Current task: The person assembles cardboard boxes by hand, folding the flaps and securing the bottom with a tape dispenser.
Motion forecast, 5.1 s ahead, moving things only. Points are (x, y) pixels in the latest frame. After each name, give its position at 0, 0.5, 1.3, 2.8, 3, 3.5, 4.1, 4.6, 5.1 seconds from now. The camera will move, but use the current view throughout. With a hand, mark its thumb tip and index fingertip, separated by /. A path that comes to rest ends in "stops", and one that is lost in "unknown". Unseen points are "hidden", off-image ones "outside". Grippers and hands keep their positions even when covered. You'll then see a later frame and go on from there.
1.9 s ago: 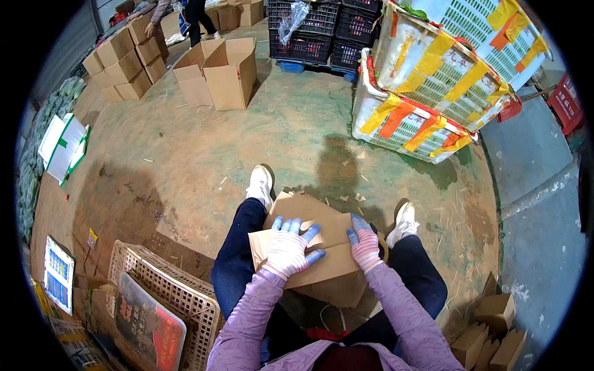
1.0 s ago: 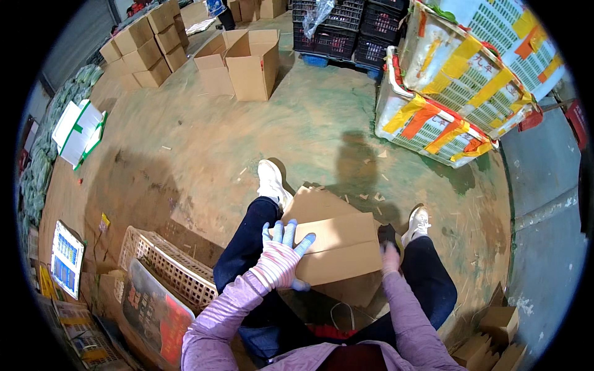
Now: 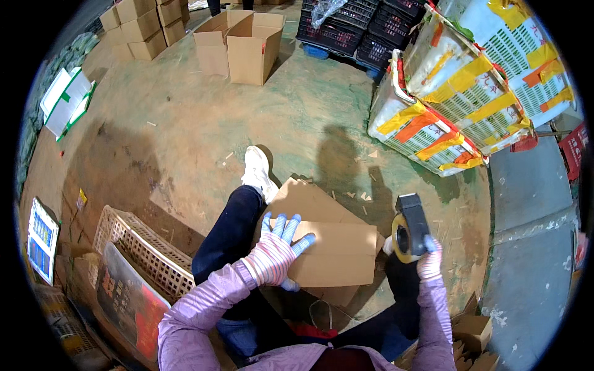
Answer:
small brown cardboard box: (329, 254) (325, 253) (305, 251) (318, 241) (311, 245) (327, 250) (332, 244) (330, 242) (322, 243)
black tape dispenser with clear tape roll: (409, 230) (366, 250) (360, 248) (352, 247) (348, 243) (350, 244) (441, 248) (372, 238) (380, 243)
left hand: (293, 285)/(310, 236) (298, 281)/(309, 231) (322, 244)/(332, 249) (270, 239)/(256, 230) (279, 239)/(273, 221) (298, 269)/(311, 218) (293, 270)/(308, 221) (285, 271)/(304, 222) (276, 276)/(298, 237)
right hand: (426, 239)/(422, 236) (391, 243)/(382, 238) (385, 241)/(377, 236) (376, 237)/(374, 238) (371, 231)/(370, 233) (370, 241)/(368, 239) (450, 249)/(452, 244) (370, 227)/(378, 227) (365, 227)/(365, 232)

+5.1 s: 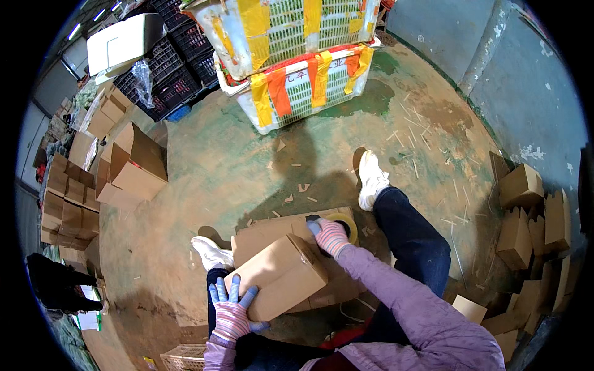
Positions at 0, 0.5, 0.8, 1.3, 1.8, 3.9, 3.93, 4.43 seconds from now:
small brown cardboard box: (277, 277) (268, 279) (264, 279) (243, 261) hidden hidden hidden hidden
left hand: (265, 328)/(253, 290) (309, 304)/(291, 268) (297, 305)/(279, 271) (205, 314)/(192, 293) (245, 262)/(234, 252) (312, 296)/(276, 276) (312, 296)/(277, 276) (289, 295)/(275, 292)
right hand: (310, 225)/(317, 226) (292, 254)/(297, 233) (302, 259)/(302, 248) (288, 235)/(282, 228) (557, 242)/(562, 232) (278, 278)/(287, 248) (279, 277)/(288, 247) (293, 273)/(284, 245)

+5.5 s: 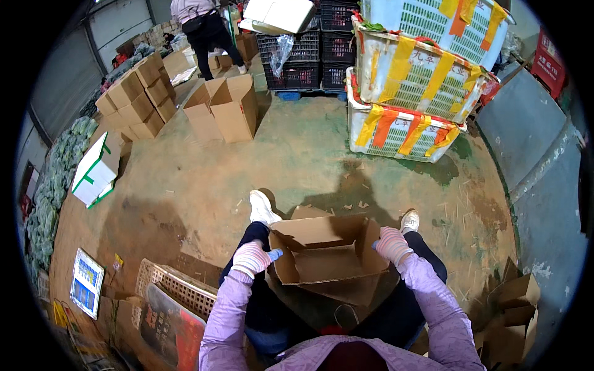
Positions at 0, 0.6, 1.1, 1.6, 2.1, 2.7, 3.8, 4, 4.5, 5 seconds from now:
black tape dispenser with clear tape roll: (379, 242) (379, 242) (379, 242) (379, 242) (379, 242) (379, 242) (379, 242) (381, 241) (374, 206) (335, 227)
left hand: (277, 257)/(261, 243) (312, 262)/(295, 256) (309, 290)/(299, 287) (328, 281)/(330, 272) (322, 276)/(322, 266) (288, 240)/(281, 227) (309, 280)/(305, 237) (308, 281)/(304, 239) (308, 279)/(304, 238) (313, 271)/(306, 236)
right hand: (373, 244)/(382, 237) (343, 249)/(357, 241) (357, 251)/(360, 247) (349, 238)/(350, 220) (348, 263)/(348, 252) (367, 219)/(363, 212) (380, 235)/(382, 235) (373, 258)/(378, 256) (397, 217)/(393, 214) (376, 220)/(372, 223)

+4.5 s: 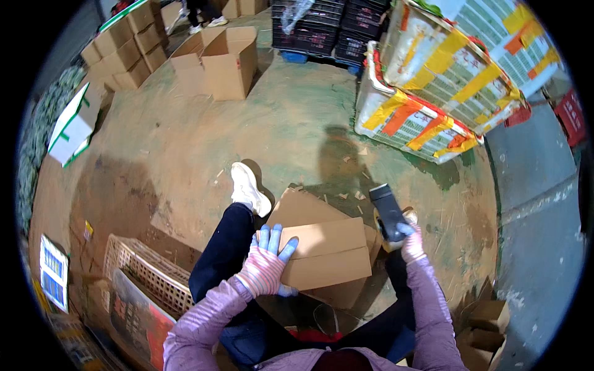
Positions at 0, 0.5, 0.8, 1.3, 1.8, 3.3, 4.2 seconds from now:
black tape dispenser with clear tape roll: (389, 217) (366, 243) (366, 242) (365, 242) (373, 244) (384, 227) (380, 281)
left hand: (296, 287)/(297, 239) (303, 279)/(300, 237) (285, 247)/(278, 229) (316, 244)/(332, 244) (330, 244)/(335, 242) (319, 241)/(316, 232) (364, 293)/(352, 253)
right hand: (405, 227)/(399, 221) (391, 238)/(382, 236) (388, 236)/(381, 234) (387, 235)/(379, 232) (394, 237)/(385, 235) (415, 209)/(390, 208) (389, 262)/(368, 260)

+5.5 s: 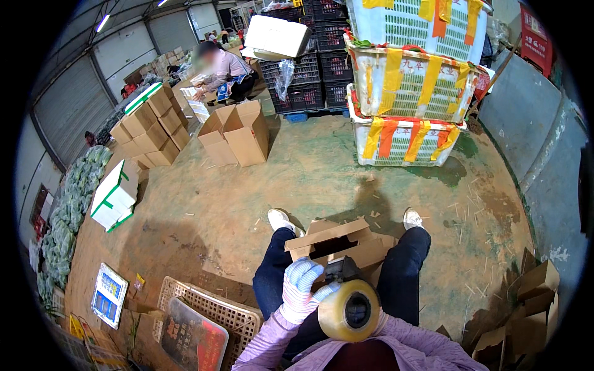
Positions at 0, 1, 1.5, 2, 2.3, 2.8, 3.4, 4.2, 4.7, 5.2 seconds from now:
black tape dispenser with clear tape roll: (348, 303) (350, 308) (350, 311) (351, 311) (351, 310) (353, 311) (354, 312) stops
left hand: (337, 289)/(320, 267) (333, 299)/(333, 283) (331, 303)/(328, 293) (332, 301)/(326, 296) (330, 302)/(331, 290) (330, 302)/(331, 298) (332, 304)/(329, 295) (328, 307)/(340, 296) (331, 306)/(338, 301) (329, 318)/(336, 310)
right hand: (350, 294)/(334, 295) (361, 287)/(338, 294) (359, 289)/(333, 297) (357, 294)/(341, 298) (361, 290)/(341, 296) (364, 291)/(343, 298) stops

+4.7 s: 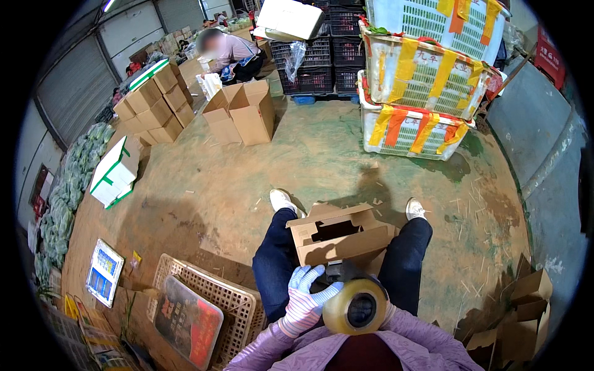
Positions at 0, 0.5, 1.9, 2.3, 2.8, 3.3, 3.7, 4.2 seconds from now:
left hand: (332, 290)/(339, 285) (329, 303)/(337, 294) (336, 310)/(324, 301) (334, 305)/(298, 273) (334, 307)/(334, 295) (324, 286)/(325, 281) (318, 283)/(318, 282) (337, 278)/(337, 273)
right hand: (369, 278)/(349, 284) (366, 280)/(346, 286) (366, 280)/(339, 289) (368, 277)/(341, 286) (367, 277)/(343, 287) (364, 282)/(346, 287) (371, 281)/(350, 290) (357, 288)/(339, 293)

